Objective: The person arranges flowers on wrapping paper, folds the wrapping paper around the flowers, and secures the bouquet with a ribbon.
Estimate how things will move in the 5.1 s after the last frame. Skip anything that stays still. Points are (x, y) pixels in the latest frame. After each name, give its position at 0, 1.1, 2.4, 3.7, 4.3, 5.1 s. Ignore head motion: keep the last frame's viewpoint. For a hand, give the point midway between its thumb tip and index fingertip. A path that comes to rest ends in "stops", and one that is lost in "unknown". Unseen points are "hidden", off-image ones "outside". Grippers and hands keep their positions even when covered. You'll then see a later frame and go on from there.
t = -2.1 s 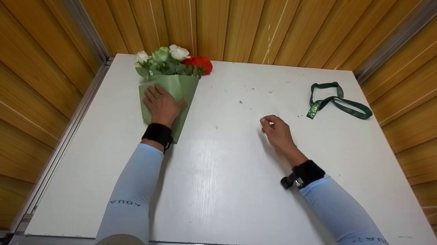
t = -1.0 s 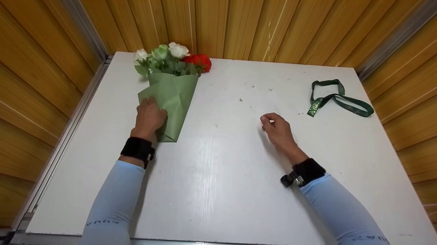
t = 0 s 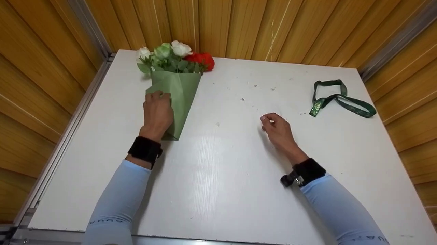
dark green ribbon: (339, 97) (339, 97) (339, 97) (339, 97) (337, 96) (301, 120)
left hand: (171, 102) (178, 122) (179, 112) (196, 108) (211, 118) (232, 137)
right hand: (266, 120) (265, 119) (263, 119) (268, 118) (296, 119) (234, 158)

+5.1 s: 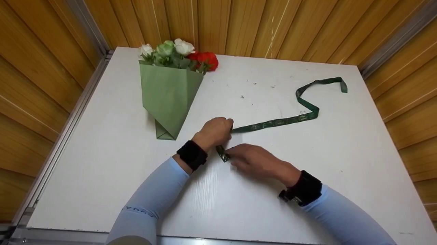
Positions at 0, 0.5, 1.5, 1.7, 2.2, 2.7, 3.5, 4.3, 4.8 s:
dark green ribbon: (302, 118) (292, 123) (260, 145) (242, 146) (246, 148) (242, 151) (239, 138) (245, 145) (246, 143)
left hand: (233, 135) (217, 137) (171, 143) (163, 149) (153, 151) (150, 146) (149, 142) (145, 145) (139, 140)
right hand: (234, 156) (265, 138) (284, 149) (306, 151) (332, 151) unknown

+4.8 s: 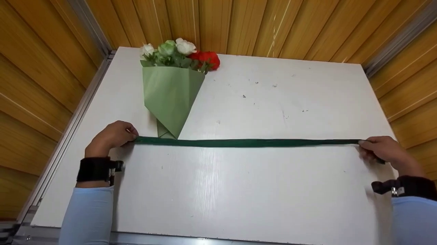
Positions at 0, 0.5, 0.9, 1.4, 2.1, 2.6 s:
left hand: (140, 140) (139, 134) (155, 135) (173, 107) (171, 113) (171, 111)

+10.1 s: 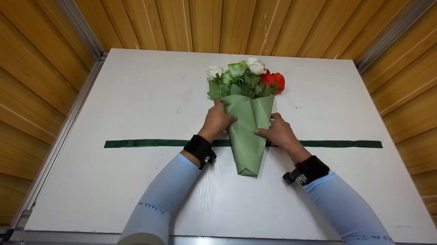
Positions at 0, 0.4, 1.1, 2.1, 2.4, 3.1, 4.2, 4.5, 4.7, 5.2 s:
dark green ribbon: (243, 143) (243, 143) (244, 144) (244, 140) (244, 139) (245, 138) (272, 133) (282, 129) (282, 128) (273, 132)
left hand: (231, 109) (227, 112) (187, 145) (198, 119) (196, 118) (203, 106) (279, 116) (286, 133) (291, 134) (286, 128)
right hand: (267, 125) (268, 125) (307, 145) (307, 132) (314, 124) (307, 121) (314, 100) (311, 100) (306, 99) (280, 102)

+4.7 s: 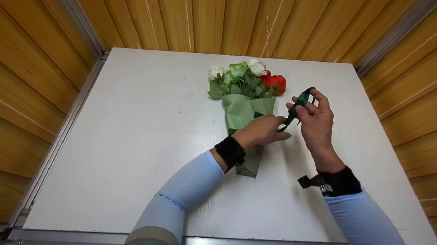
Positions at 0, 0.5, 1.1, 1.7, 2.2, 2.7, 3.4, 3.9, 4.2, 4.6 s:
dark green ribbon: (282, 128) (274, 132) (270, 128) (263, 129) (254, 133) (258, 136) (252, 130) (249, 135) (247, 136) (245, 135)
left hand: (291, 134) (286, 128) (267, 125) (259, 130) (256, 125) (259, 128) (245, 133) (230, 136) (223, 137) (211, 135)
right hand: (307, 99) (281, 101) (266, 117) (262, 120) (265, 135) (265, 132) (269, 135) (278, 140) (282, 141) (289, 142)

